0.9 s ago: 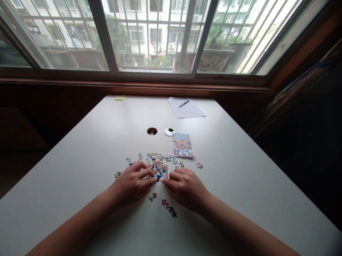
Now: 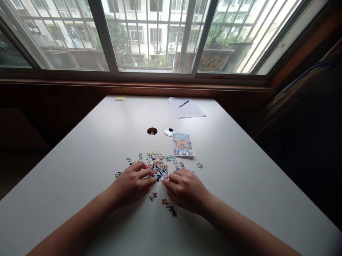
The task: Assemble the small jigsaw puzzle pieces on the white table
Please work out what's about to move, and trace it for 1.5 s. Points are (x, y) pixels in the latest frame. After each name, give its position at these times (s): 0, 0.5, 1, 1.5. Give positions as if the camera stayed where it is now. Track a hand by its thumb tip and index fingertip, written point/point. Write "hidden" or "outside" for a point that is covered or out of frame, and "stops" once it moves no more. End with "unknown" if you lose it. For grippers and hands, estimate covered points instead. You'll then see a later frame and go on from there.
left hand: (152, 183)/(159, 180) (152, 184)/(160, 180) (147, 175)/(154, 173) (141, 166)/(147, 168)
right hand: (167, 185)/(168, 187) (167, 186)/(168, 187) (178, 164)/(173, 166) (189, 154)/(184, 156)

